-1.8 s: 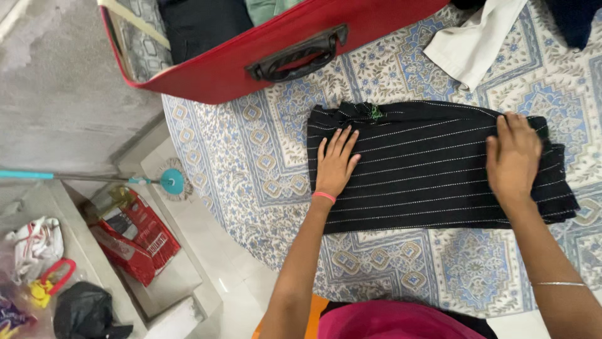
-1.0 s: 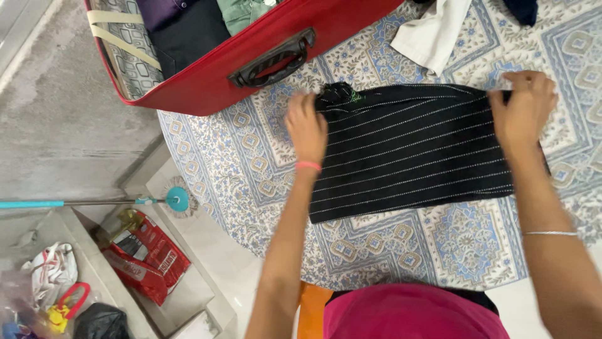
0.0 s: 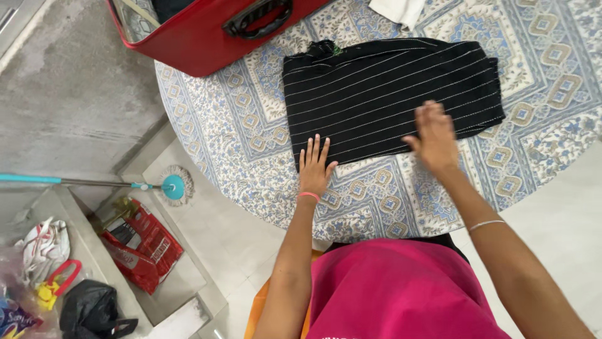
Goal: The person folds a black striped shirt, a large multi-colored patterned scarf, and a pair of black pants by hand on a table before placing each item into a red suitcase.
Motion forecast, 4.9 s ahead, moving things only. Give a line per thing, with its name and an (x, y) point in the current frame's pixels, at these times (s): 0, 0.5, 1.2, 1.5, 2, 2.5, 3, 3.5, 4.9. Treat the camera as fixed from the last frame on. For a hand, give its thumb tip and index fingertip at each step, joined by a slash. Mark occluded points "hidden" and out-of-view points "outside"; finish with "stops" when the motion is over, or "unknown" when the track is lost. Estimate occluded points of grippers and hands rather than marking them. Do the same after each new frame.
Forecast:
black striped shirt: (390, 99) (390, 99) (400, 92) (395, 91) (398, 94) (402, 93) (394, 94) (423, 87) (424, 90)
left hand: (337, 160)/(327, 138) (316, 115)/(317, 102) (326, 77)/(330, 69) (311, 82)/(314, 74) (304, 88)/(307, 79) (306, 69)/(302, 66) (300, 99)/(279, 101) (369, 92)/(349, 64) (383, 61)/(387, 34)
right hand: (403, 135)/(422, 103) (383, 87)/(382, 72) (339, 61)/(339, 46) (341, 66)/(325, 59) (332, 88)/(327, 75) (334, 65)/(340, 63) (325, 95)/(324, 77) (404, 61)/(374, 62) (372, 93)/(388, 66)

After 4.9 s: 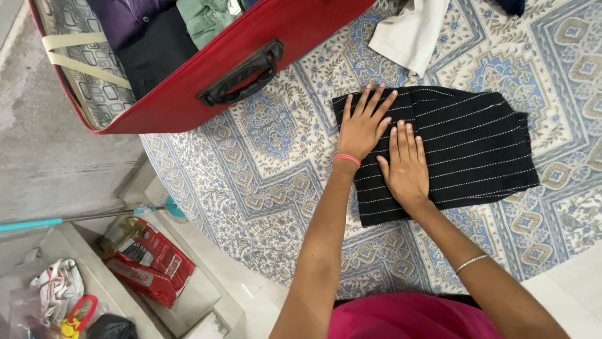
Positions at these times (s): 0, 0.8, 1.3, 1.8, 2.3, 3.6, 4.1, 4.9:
black striped shirt: (437, 151) (381, 182) (367, 184) (378, 186) (382, 171) (381, 175) (382, 169) (380, 195)
left hand: (390, 119)/(394, 91) (344, 200)/(320, 164) (401, 207)/(374, 171) (372, 210)/(355, 187) (333, 146)/(336, 148) (386, 136)/(380, 114) (383, 93)/(376, 95) (370, 194)/(370, 184)
right hand: (379, 156)/(396, 128) (346, 175)/(345, 151) (397, 166)/(402, 153) (403, 173)/(408, 148) (350, 226)/(356, 184) (379, 189)/(397, 160) (379, 186)/(396, 156) (393, 196)/(407, 164)

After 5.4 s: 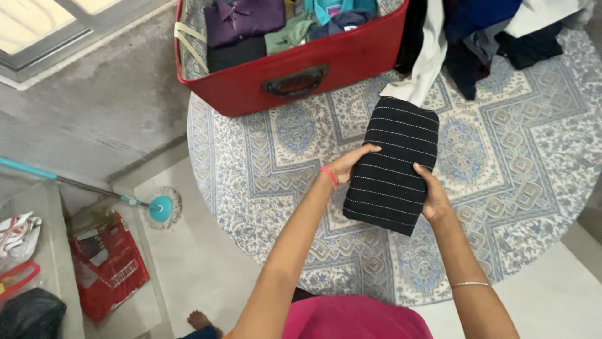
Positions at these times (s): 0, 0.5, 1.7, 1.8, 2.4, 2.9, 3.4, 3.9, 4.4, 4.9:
black striped shirt: (392, 165) (297, 47) (267, 57) (270, 58) (265, 55) (251, 51) (265, 66) (267, 66) (253, 59) (253, 59)
left hand: (378, 148)/(386, 155) (243, 78)/(278, 76) (234, 67)/(223, 59) (235, 70)/(225, 63) (233, 65)/(216, 52) (240, 50)/(226, 30) (276, 88)/(253, 59) (265, 72)/(238, 63) (271, 61)/(248, 39) (306, 70)/(301, 41)
right hand: (415, 166)/(407, 162) (332, 51)/(331, 47) (301, 64)/(313, 68) (306, 67)/(326, 73) (300, 69)/(319, 74) (282, 48)/(296, 20) (273, 73)/(285, 52) (270, 70)/(281, 49) (275, 62)/(288, 40) (312, 71)/(324, 42)

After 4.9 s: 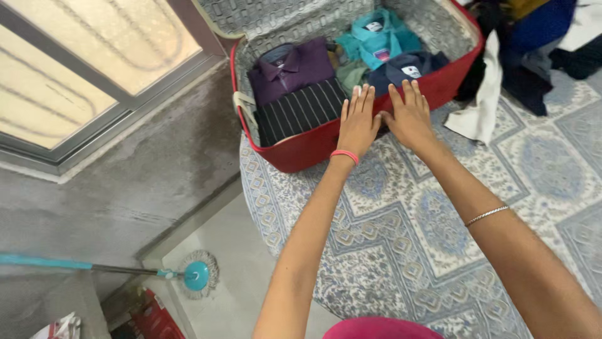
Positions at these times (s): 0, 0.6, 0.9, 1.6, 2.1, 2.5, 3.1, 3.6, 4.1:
multi-colored patterned scarf: (531, 42) (531, 42) (531, 42) (531, 42) (531, 42) outside (564, 27) (551, 120) (520, 171)
left hand: (379, 116)/(371, 88) (532, 176)/(530, 135) (562, 171)/(558, 128) (569, 104)/(549, 72) (561, 66)/(538, 45) (539, 84)/(513, 74) (508, 147)/(498, 141) (411, 204)/(401, 187) (388, 230)/(371, 211)
right hand: (383, 115)/(393, 84) (557, 156)/(581, 122) (574, 155)/(598, 122) (562, 100)/(571, 74) (543, 15)/outside (564, 18)/(563, 12) outside (535, 171)/(530, 164) (511, 220)/(516, 196)

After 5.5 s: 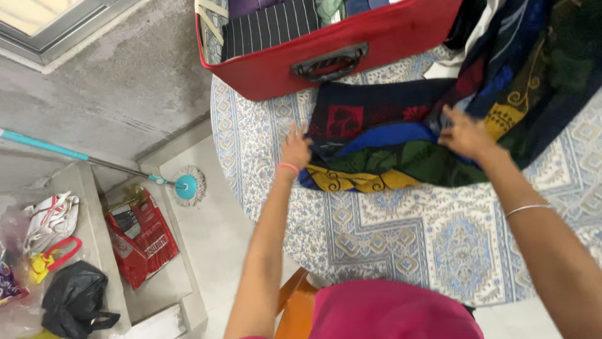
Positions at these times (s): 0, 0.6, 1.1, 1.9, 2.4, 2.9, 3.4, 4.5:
multi-colored patterned scarf: (461, 122) (477, 142) (468, 63) (465, 131) (485, 122) (473, 110) (441, 129) (438, 136)
left hand: (308, 151)/(310, 145) (337, 167)/(329, 174) (295, 75)/(295, 53) (309, 158)/(304, 148) (418, 188)/(413, 162) (370, 175)/(373, 169) (343, 153)/(343, 146) (391, 128)/(385, 117)
right hand: (440, 142)/(441, 135) (459, 171)/(464, 172) (595, 83)/(586, 70) (462, 205)/(464, 189) (418, 175)/(423, 168) (479, 155)/(484, 153) (472, 160)/(464, 142) (449, 123)/(447, 109)

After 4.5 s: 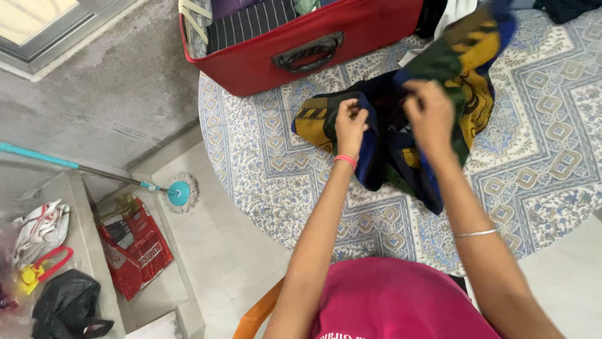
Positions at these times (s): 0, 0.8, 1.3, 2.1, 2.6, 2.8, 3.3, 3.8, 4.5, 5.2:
left hand: (366, 109)/(360, 100) (373, 126)/(373, 104) (363, 105)/(356, 100) (285, 63)/(278, 65) (296, 85)/(289, 86) (292, 88)/(287, 89) (290, 93)/(286, 95) (305, 88)/(304, 84) (302, 83)/(303, 84) (398, 103)/(391, 97)
right hand: (413, 97)/(410, 84) (380, 132)/(379, 111) (379, 143)/(387, 113) (568, 101)/(569, 85) (386, 160)/(396, 145) (380, 170)/(380, 158) (396, 160)/(397, 156) (473, 102)/(470, 93) (445, 133)/(455, 125) (476, 162)/(488, 150)

